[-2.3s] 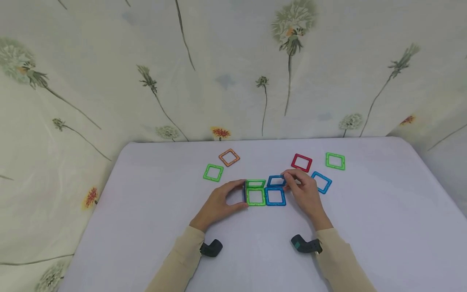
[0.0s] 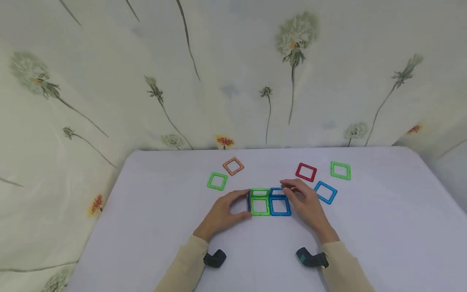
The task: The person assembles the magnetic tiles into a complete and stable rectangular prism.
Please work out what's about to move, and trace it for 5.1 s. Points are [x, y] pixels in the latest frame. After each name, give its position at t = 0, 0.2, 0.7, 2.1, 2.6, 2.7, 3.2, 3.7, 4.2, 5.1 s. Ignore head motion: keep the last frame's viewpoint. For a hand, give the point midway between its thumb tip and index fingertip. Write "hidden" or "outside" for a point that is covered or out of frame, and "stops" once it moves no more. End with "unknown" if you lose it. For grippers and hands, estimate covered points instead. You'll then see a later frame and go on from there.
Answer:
right hand: [289, 185] [285, 188] [277, 188] [277, 187] [280, 186] [280, 186] [288, 183] [307, 175] [330, 172] [343, 181]

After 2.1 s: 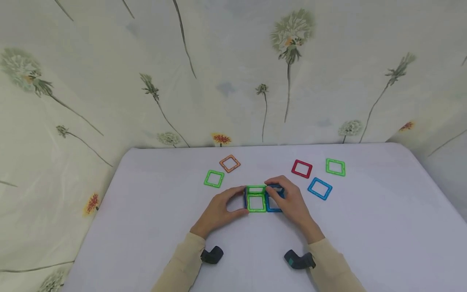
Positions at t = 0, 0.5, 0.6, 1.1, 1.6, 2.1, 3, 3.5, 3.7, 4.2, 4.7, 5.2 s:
right hand: [274, 184] [276, 183] [277, 183] [284, 180] [303, 172] [325, 169] [338, 177] [337, 181] [337, 181] [336, 181] [335, 183] [331, 182]

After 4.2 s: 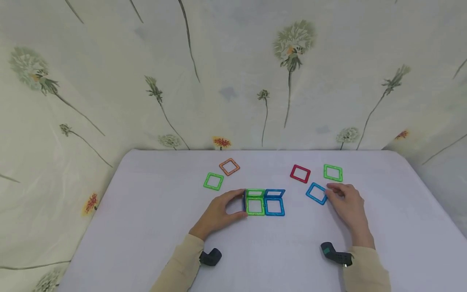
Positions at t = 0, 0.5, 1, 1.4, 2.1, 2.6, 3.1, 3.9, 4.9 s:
blue square magnetic tile: [317, 193] [317, 194] [315, 193] [316, 195] [315, 194] [308, 197] [306, 199] [301, 202] [295, 205]
right hand: [333, 186] [333, 187] [329, 187] [329, 188] [328, 186] [321, 189] [317, 194] [310, 195] [304, 197]

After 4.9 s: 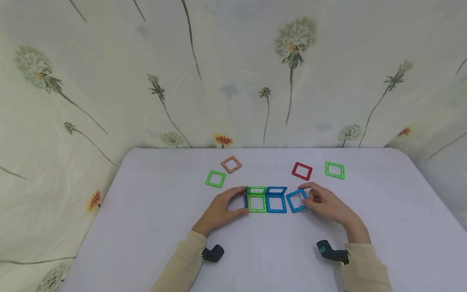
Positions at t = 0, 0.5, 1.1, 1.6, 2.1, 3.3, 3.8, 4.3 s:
blue square magnetic tile: [297, 201] [295, 201] [294, 200] [291, 199] [289, 199] stops
right hand: [306, 194] [304, 195] [301, 194] [296, 192] [294, 192] [291, 189] [291, 189] [302, 183]

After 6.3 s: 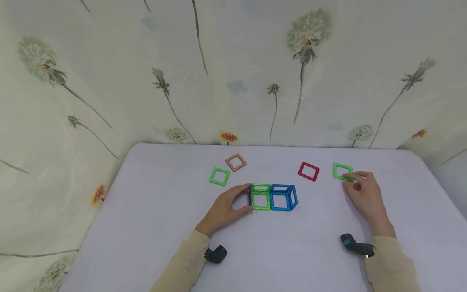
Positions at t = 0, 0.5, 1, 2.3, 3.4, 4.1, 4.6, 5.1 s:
green square magnetic tile: [343, 172] [342, 176] [346, 171] [322, 171] [295, 184] [281, 194] [274, 200] [267, 204]
right hand: [350, 179] [349, 181] [358, 175] [339, 169] [311, 182] [295, 191] [288, 197] [281, 201]

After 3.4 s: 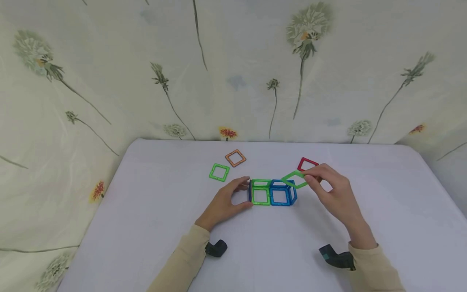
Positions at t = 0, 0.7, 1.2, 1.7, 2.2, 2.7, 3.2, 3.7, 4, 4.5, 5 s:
green square magnetic tile: [296, 179] [281, 189] [274, 195] [267, 199] [264, 202] stops
right hand: [311, 178] [295, 187] [287, 193] [281, 196] [276, 199] [274, 201] [274, 202] stops

